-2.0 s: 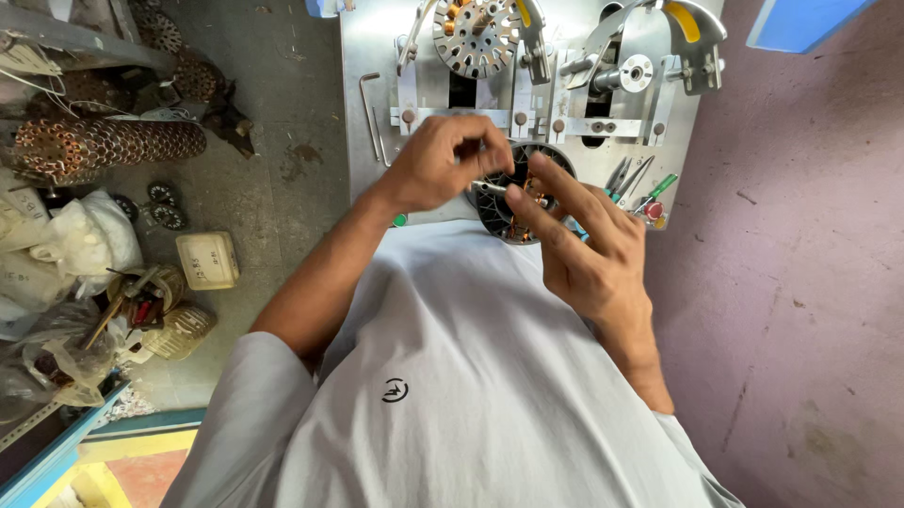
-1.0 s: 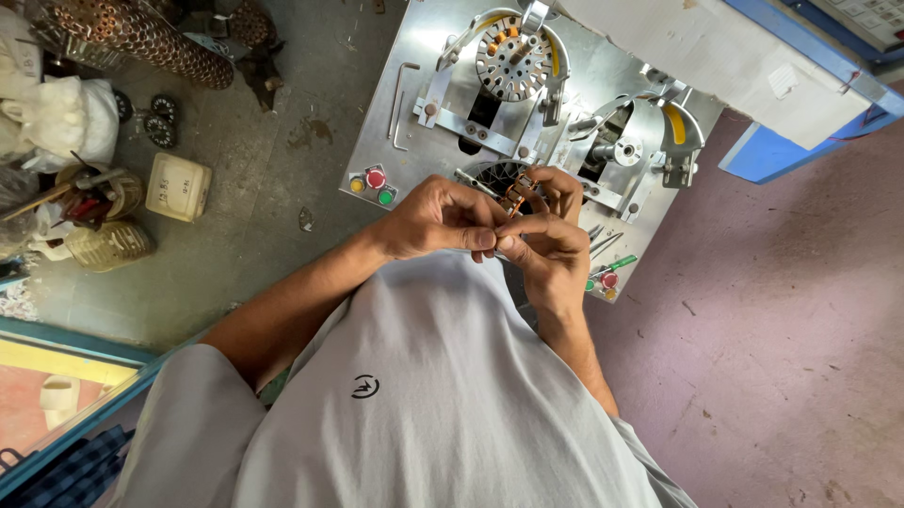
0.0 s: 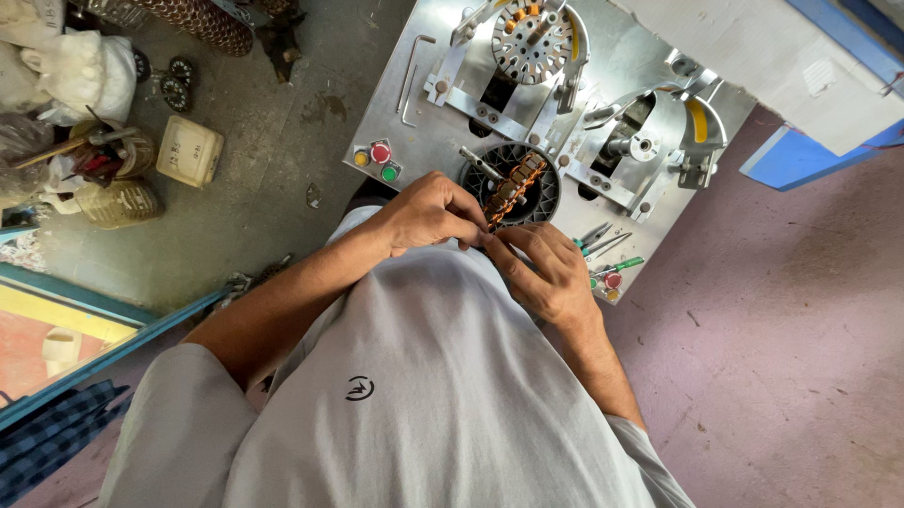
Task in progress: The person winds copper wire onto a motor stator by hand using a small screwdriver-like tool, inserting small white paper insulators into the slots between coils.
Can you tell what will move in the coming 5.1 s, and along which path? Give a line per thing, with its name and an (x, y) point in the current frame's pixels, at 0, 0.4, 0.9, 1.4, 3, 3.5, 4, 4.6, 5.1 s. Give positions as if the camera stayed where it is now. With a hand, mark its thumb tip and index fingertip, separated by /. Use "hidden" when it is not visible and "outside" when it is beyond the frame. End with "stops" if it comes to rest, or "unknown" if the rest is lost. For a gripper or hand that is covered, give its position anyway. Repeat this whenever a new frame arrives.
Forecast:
left hand: (479, 240)/(484, 238) (460, 222)/(465, 215) (437, 193)/(443, 192) (431, 187)/(440, 187) (344, 174)/(341, 173) (317, 233)/(317, 235) (119, 124)/(117, 120) outside outside
right hand: (492, 247)/(485, 238) (489, 219)/(488, 210) (451, 212)/(456, 208) (466, 190)/(470, 189) unknown

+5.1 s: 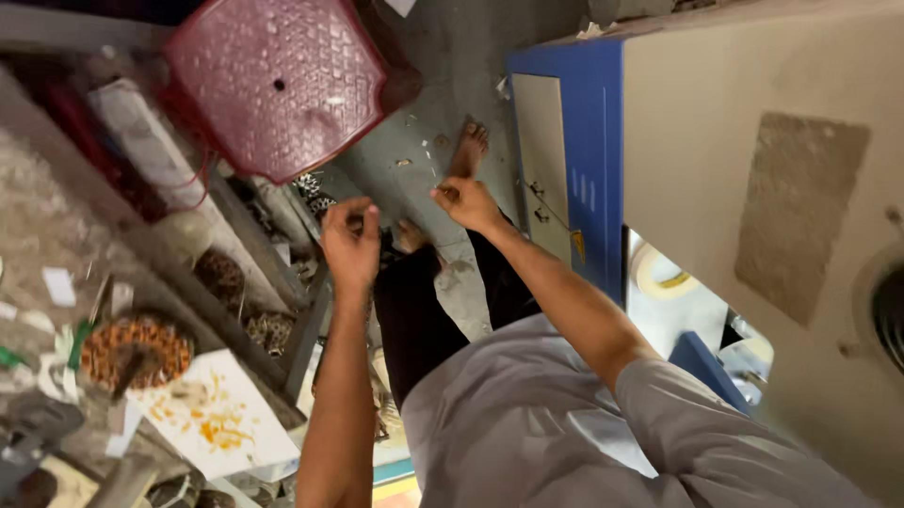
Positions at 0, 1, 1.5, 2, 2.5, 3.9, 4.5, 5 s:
copper-wound motor stator with shaft: outside outside outside outside outside outside (755, 366) (757, 368)
left hand: (373, 208)/(367, 201) (416, 53)/(374, 10) (441, 50)/(397, 6) (407, 28)/outside (437, 14)/outside (732, 398)/(770, 390) (732, 353)/(739, 347) (737, 359)/(736, 352)
right hand: (430, 193)/(440, 189) (470, 120)/(470, 116) (503, 90)/(503, 83) (459, 129)/(460, 128) (522, 222)/(521, 220) (609, 378)/(614, 374) (679, 370)/(680, 365) (747, 369)/(745, 361)

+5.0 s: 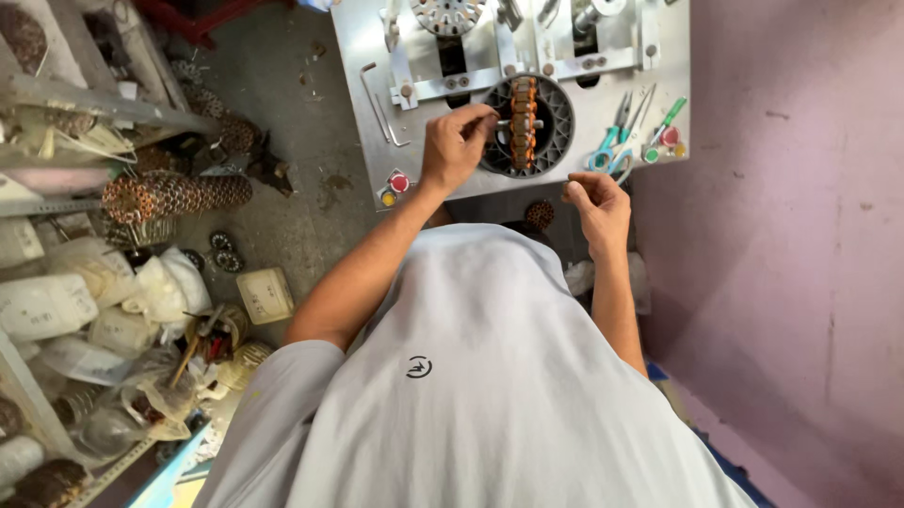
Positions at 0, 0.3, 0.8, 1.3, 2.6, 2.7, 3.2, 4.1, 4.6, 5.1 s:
copper-wound motor stator with shaft: (523, 124) (520, 132) (502, 118) (516, 110) (508, 123) (508, 122) (511, 122) (523, 100) (504, 86) (509, 92)
small green screwdriver: (667, 121) (667, 121) (667, 121) (667, 121) (667, 121) (667, 121) (667, 121) (661, 105) (614, 78) (567, 102)
left hand: (491, 119)/(491, 113) (496, 130)/(505, 114) (482, 121)/(489, 128) (486, 130)/(491, 132) (428, 20)/outside (429, 21)/outside (429, 15)/outside (499, 113)/(499, 79) (480, 92)/(494, 47) (504, 95)/(525, 71)
right hand: (571, 184)/(570, 176) (554, 146)/(560, 124) (497, 172)/(519, 125) (506, 160)/(517, 117) (495, 172)/(520, 114) (495, 171)/(520, 115) (550, 150)/(560, 114) (657, 101)/(682, 89) (610, 73)/(635, 59) (548, 102)/(582, 86)

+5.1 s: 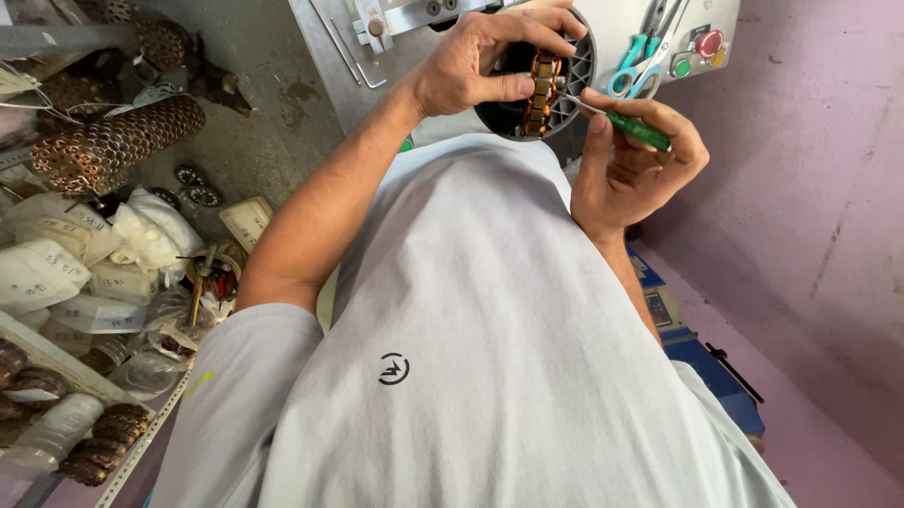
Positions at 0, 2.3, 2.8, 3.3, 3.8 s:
copper-wound motor stator with shaft: (542, 87) (539, 66) (545, 78) (548, 78) (546, 93)
small green screwdriver: (629, 126) (602, 126) (590, 129) (622, 88) (627, 59)
left hand: (535, 95)/(566, 58) (494, 7)/outside (541, 89)/(572, 51) (540, 82)/(575, 40) (543, 86)/(567, 55)
right hand: (599, 117)/(655, 115) (575, 114)/(622, 137) (567, 117)/(598, 145) (595, 72)/(636, 83) (600, 65)/(640, 53)

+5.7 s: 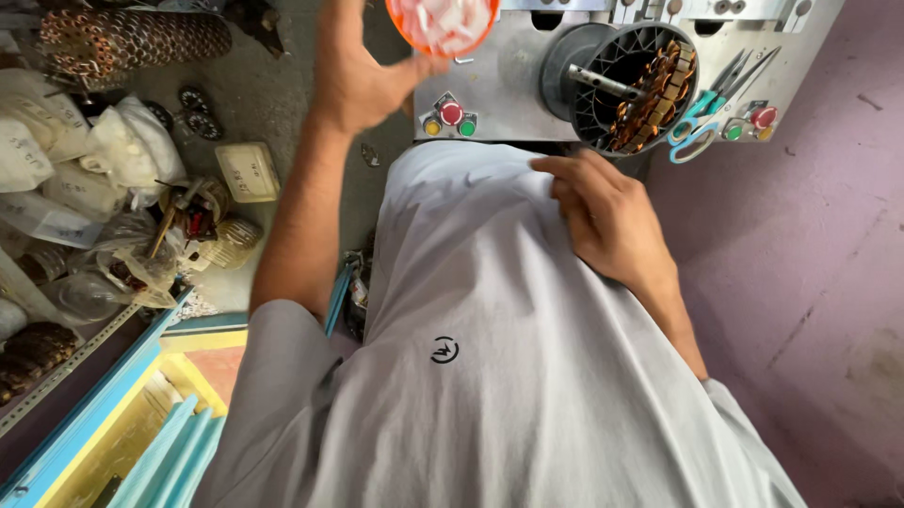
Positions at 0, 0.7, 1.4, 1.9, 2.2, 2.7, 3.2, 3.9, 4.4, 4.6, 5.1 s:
orange bowl of white paper insulators: (442, 17) (489, 60) (489, 58) (485, 66) stops
left hand: (441, 65)/outside (465, 97)/(473, 31) (471, 86)/(477, 38) (465, 65)/(466, 43) (461, 62)/(467, 43) (462, 62)/(467, 42) (467, 58)/(471, 38) (471, 63)/(473, 42) (470, 60)/(477, 40) (481, 61)/(490, 38) (576, 118)/(577, 101)
right hand: (577, 199)/(542, 165) (486, 74)/(495, 60) (486, 63)/(488, 59) (484, 55)/(488, 50) (483, 59)/(486, 52) (480, 59)/(486, 55) (489, 53)/(491, 47) (489, 55)/(492, 49) (488, 49)/(492, 43) (497, 45)/(505, 43) (589, 111)/(598, 106)

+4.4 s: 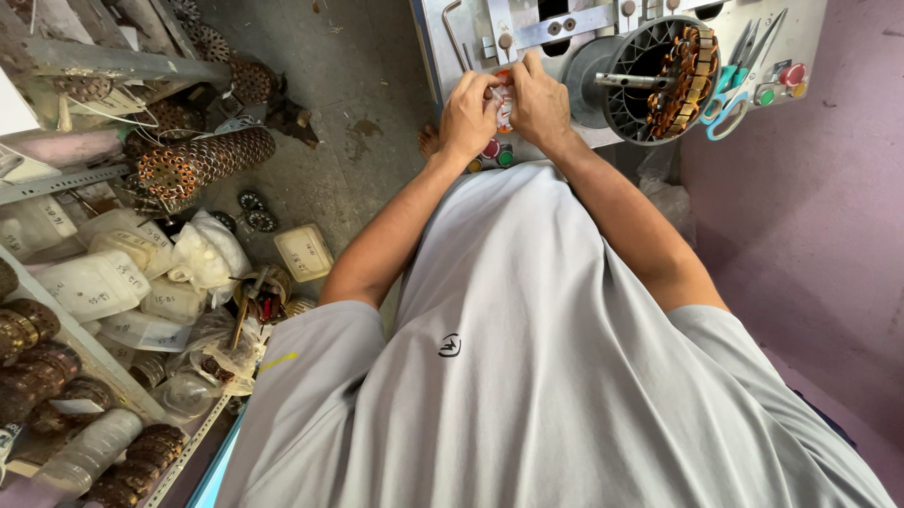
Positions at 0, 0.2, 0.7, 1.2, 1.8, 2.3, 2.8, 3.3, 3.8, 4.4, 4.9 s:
copper-wound motor stator with shaft: (681, 82) (681, 82) (681, 82) (681, 82) (681, 82) (679, 108) (682, 111) (683, 118) (684, 119) (690, 115) (675, 107)
small green screwdriver: hidden hidden (676, 135) (747, 135) (778, 143) (772, 129) (755, 130) hidden hidden (768, 106) (820, 102)
small white paper insulator: hidden hidden (625, 121) (711, 130) (743, 112) (736, 84) (729, 87) (724, 94) (718, 100) (721, 92) hidden
left hand: (496, 100)/(499, 82) (509, 98)/(513, 77) (622, 126)/(619, 111) (704, 122)/(713, 116) (739, 108)/(745, 98) (698, 82)/(727, 51) (711, 72)/(737, 51) (715, 79)/(740, 57) (703, 104)/(734, 65) (706, 99)/(736, 65) (697, 140)/(744, 36)
right hand: (510, 86)/(513, 81) (519, 81)/(526, 77) (631, 116)/(640, 110) (715, 123)/(727, 117) (741, 113)/(763, 108) (734, 91)/(754, 84) (727, 94)/(744, 86) (730, 100)/(740, 91) (710, 97)/(729, 90) (715, 99)/(738, 89) (824, 97)/(855, 88)

